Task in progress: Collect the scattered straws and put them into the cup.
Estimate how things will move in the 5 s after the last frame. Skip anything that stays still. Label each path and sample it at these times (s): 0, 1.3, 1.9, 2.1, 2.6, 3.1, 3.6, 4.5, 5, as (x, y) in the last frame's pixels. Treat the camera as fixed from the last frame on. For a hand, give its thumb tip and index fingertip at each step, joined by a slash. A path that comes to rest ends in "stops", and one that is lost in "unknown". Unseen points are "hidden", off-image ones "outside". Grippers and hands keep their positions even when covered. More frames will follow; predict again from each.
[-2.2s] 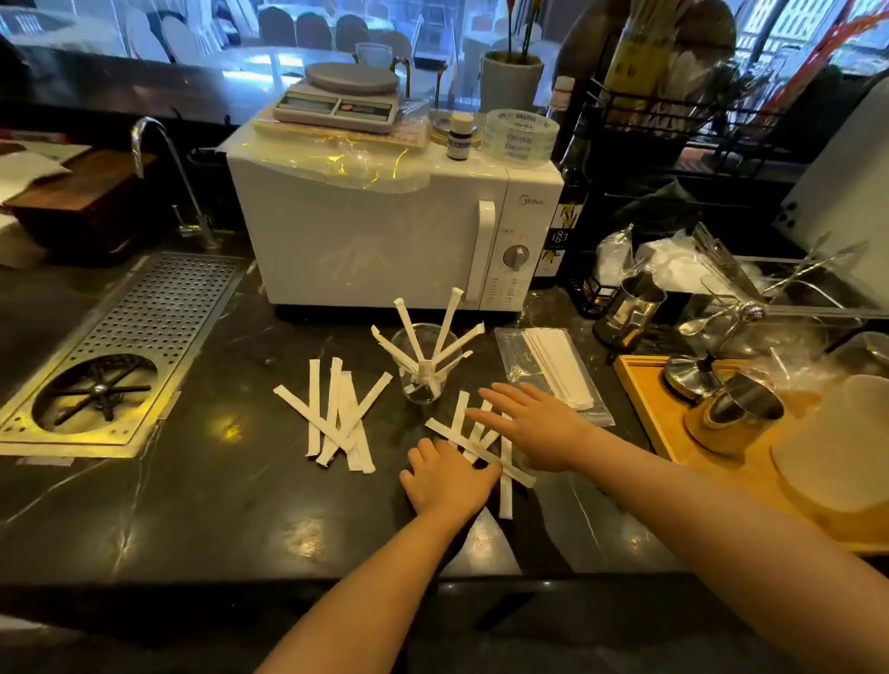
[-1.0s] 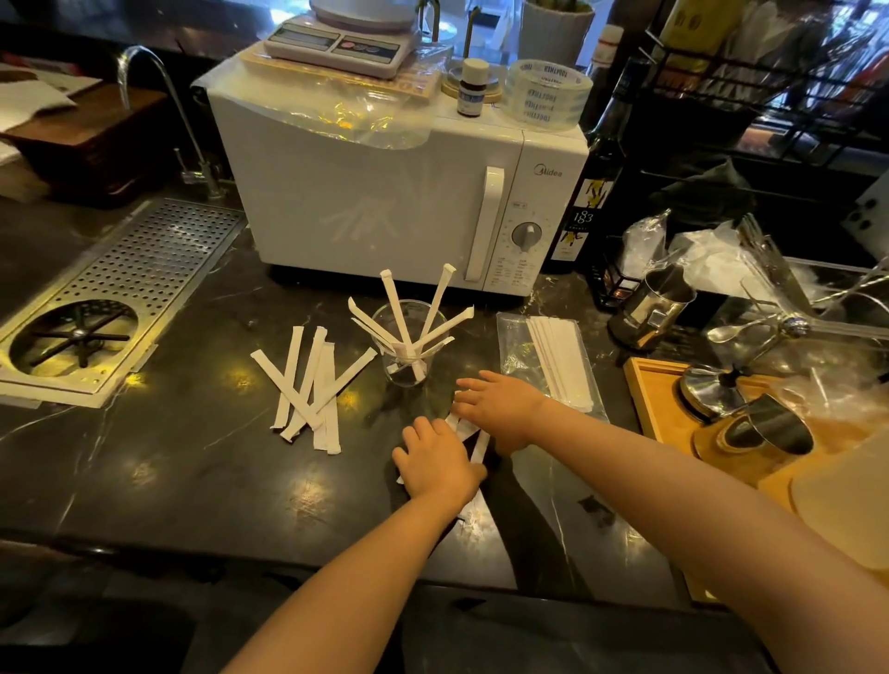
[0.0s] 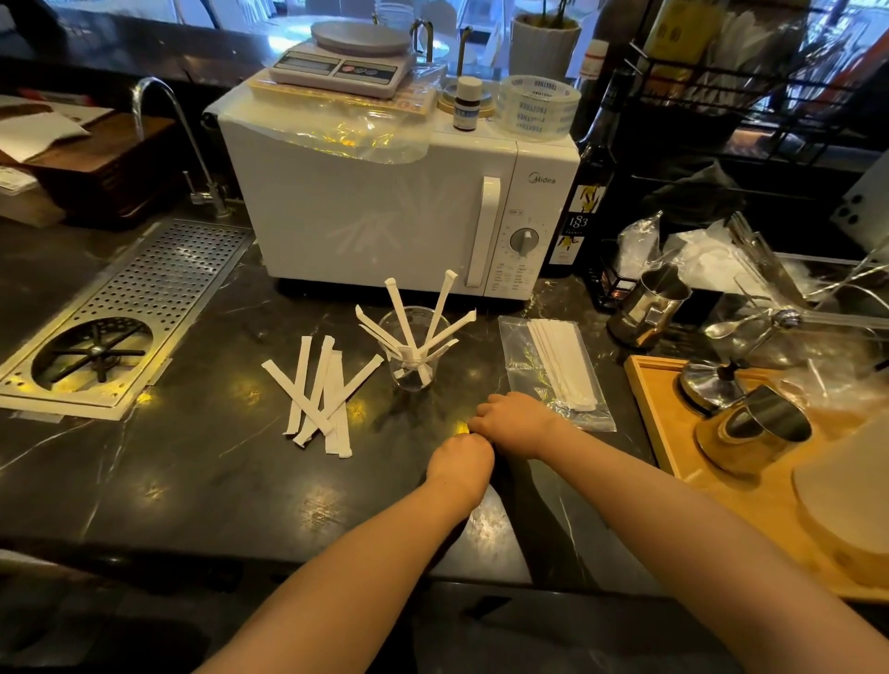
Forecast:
bunch of white paper-wrapped straws: hidden (382, 380) (238, 391) (195, 397) (154, 407) (164, 410) (175, 402) (211, 389) (263, 351)
bunch of white paper-wrapped straws: (324, 399) (324, 399) (324, 399) (324, 399) (324, 399) (318, 397) (307, 398) (302, 362) (287, 340)
left hand: (466, 453)/(470, 450) (409, 371)/(410, 398) (272, 358)/(250, 397) (237, 364)/(216, 400) (194, 379)/(161, 417) (205, 386)/(169, 423) (212, 378)/(183, 410) (246, 364)/(228, 394) (283, 331)/(313, 330)
right hand: (484, 429)/(473, 421) (390, 354)/(386, 335) (267, 339)/(202, 312) (269, 330)/(265, 292) (299, 395)/(372, 379) (281, 397)/(342, 367) (286, 407)/(309, 393) (289, 367)/(304, 360) (280, 341)/(285, 341)

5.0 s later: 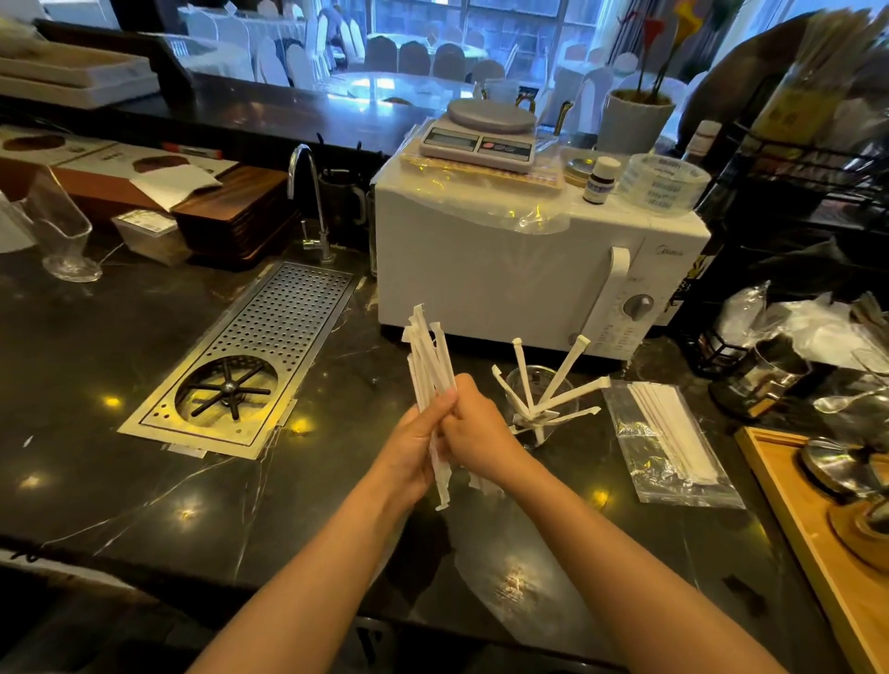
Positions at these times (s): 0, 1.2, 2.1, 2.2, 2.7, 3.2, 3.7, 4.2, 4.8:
bunch of white paper-wrapped straws: (429, 410) (470, 401) (498, 456) (497, 457) (508, 396) (576, 314) (552, 367) (536, 389) (530, 394)
bunch of white paper-wrapped straws: (449, 400) (482, 404) (508, 458) (506, 460) (522, 397) (592, 313) (565, 364) (548, 388) hidden
left hand: (453, 393)/(468, 390) (494, 401)/(508, 388) (513, 482)/(533, 455) (511, 489)/(532, 460) (519, 414)/(539, 384) (587, 334)/(599, 313) (563, 360)/(568, 336) (540, 339)/(548, 330) (542, 365)/(538, 321)
right hand: (435, 399)/(438, 398) (450, 401)/(454, 369) (467, 453)/(473, 436) (468, 452)/(471, 436) (497, 363)/(481, 363) (563, 281)/(549, 279) (544, 320)/(543, 315) (553, 351)/(538, 334) (543, 379)/(559, 338)

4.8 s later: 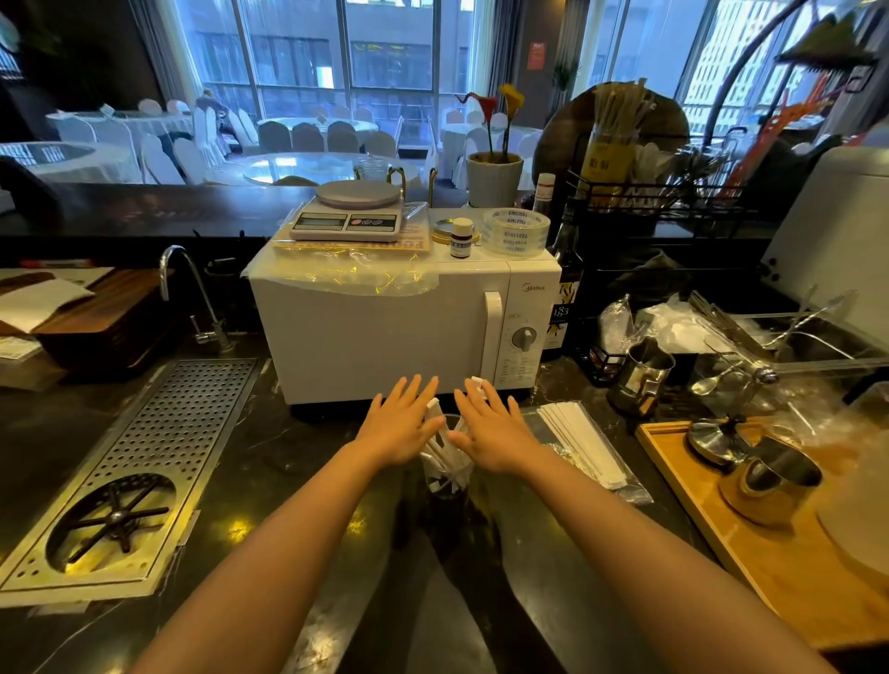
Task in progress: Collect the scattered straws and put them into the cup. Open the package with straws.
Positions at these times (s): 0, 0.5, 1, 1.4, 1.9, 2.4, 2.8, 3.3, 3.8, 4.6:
clear plastic zip bag: (586, 449) (586, 449) (586, 449) (586, 449) (586, 449) (587, 457) (596, 451) (639, 450) (643, 505) (632, 522)
pack of white paper-wrapped straws: (583, 443) (583, 443) (583, 443) (583, 443) (583, 443) (585, 445) (592, 446) (619, 445) (618, 509) (605, 532)
left hand: (443, 414)/(433, 373) (442, 381)/(425, 334) (544, 394)/(534, 342) (605, 452)/(586, 402) (601, 520)/(568, 470) (582, 507)/(572, 488) (586, 494)/(581, 495) (632, 442)/(619, 454) (631, 444)/(640, 470) (626, 442)/(643, 480)
right hand: (445, 428)/(455, 385) (456, 406)/(478, 354) (557, 413)/(589, 368) (612, 447)/(640, 411) (613, 487)/(633, 463) (617, 500)/(627, 496) (634, 478)/(636, 476) (645, 420)/(648, 415) (612, 415)/(619, 416) (600, 465)/(614, 471)

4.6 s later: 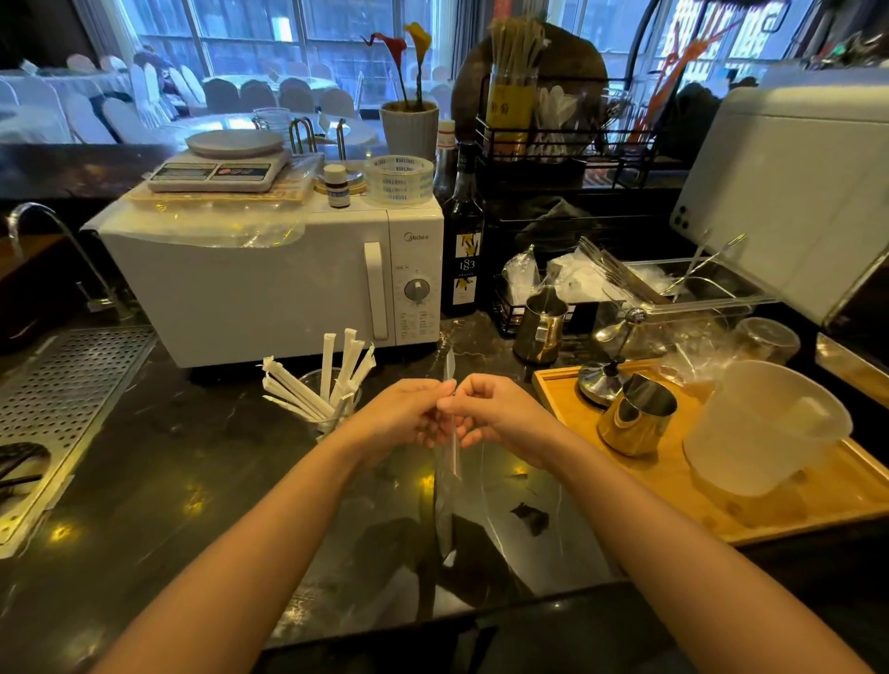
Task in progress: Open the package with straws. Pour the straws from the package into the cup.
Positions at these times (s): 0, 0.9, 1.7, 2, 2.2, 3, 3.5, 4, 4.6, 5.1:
clear plastic zip bag: (447, 452) (452, 452) (454, 420) (451, 421) (453, 412) (454, 417) (489, 465) (440, 401) (317, 283) (308, 321)
pack of white paper-wrapped straws: (447, 466) (452, 466) (454, 419) (448, 422) (450, 411) (455, 418) (500, 447) (454, 376) (324, 258) (306, 296)
left hand: (458, 379)/(468, 412) (472, 389)/(479, 424) (454, 370)/(457, 399) (415, 370)/(411, 385) (402, 361)/(397, 376) (466, 351)/(454, 359) (520, 388)/(517, 388) (414, 372)/(442, 386) (326, 285)/(321, 240) (305, 314)/(303, 271)
right hand: (432, 402)/(445, 406) (453, 399)/(442, 425) (465, 379)/(468, 395) (494, 379)/(505, 393) (510, 382)/(525, 394) (501, 371)/(451, 414) (464, 410)/(445, 409) (431, 366)/(427, 358) (307, 253)/(303, 230) (299, 291)/(296, 262)

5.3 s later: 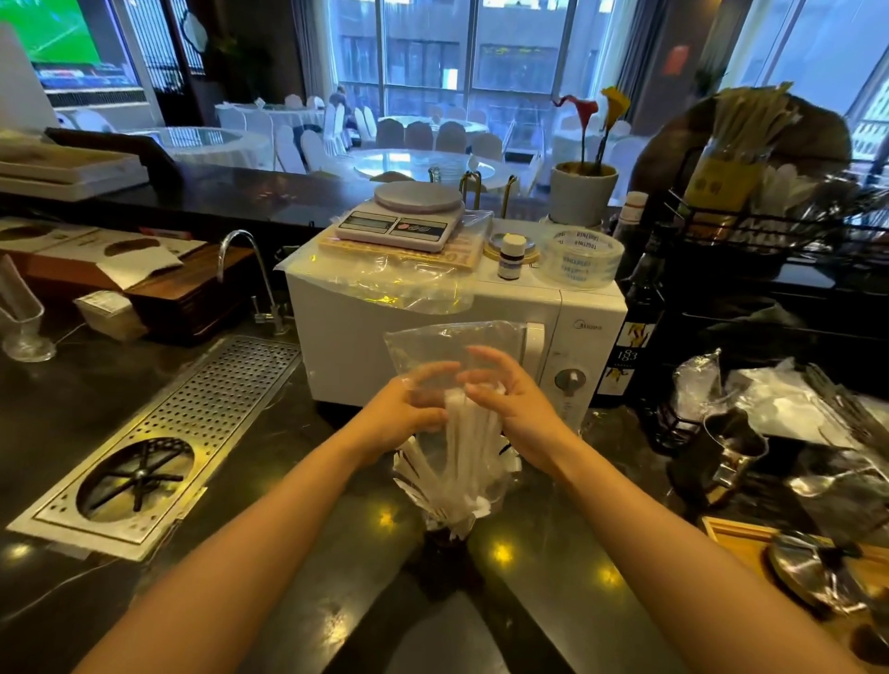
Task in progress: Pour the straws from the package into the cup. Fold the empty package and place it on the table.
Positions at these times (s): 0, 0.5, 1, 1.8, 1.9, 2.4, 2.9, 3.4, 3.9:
clear plastic zip bag: (456, 410) (458, 398) (451, 374) (550, 306) (566, 318) (631, 443) (625, 548) (620, 558) (620, 553)
pack of white paper-wrapped straws: (469, 447) (455, 467) stops
left hand: (453, 415)/(466, 365) (439, 385)/(457, 374) (434, 340)/(458, 335) (513, 266)/(540, 262) (528, 275)/(552, 269) (597, 459)/(574, 430) (577, 561)/(590, 518) (557, 571)/(577, 524) (578, 553)/(575, 519)
right hand: (459, 388)/(459, 348) (466, 385)/(458, 363) (476, 351)/(464, 343) (592, 327)/(576, 332) (616, 347)/(599, 357) (684, 465)/(675, 486) (675, 569)/(671, 545) (678, 592)/(666, 555) (673, 578)/(663, 537)

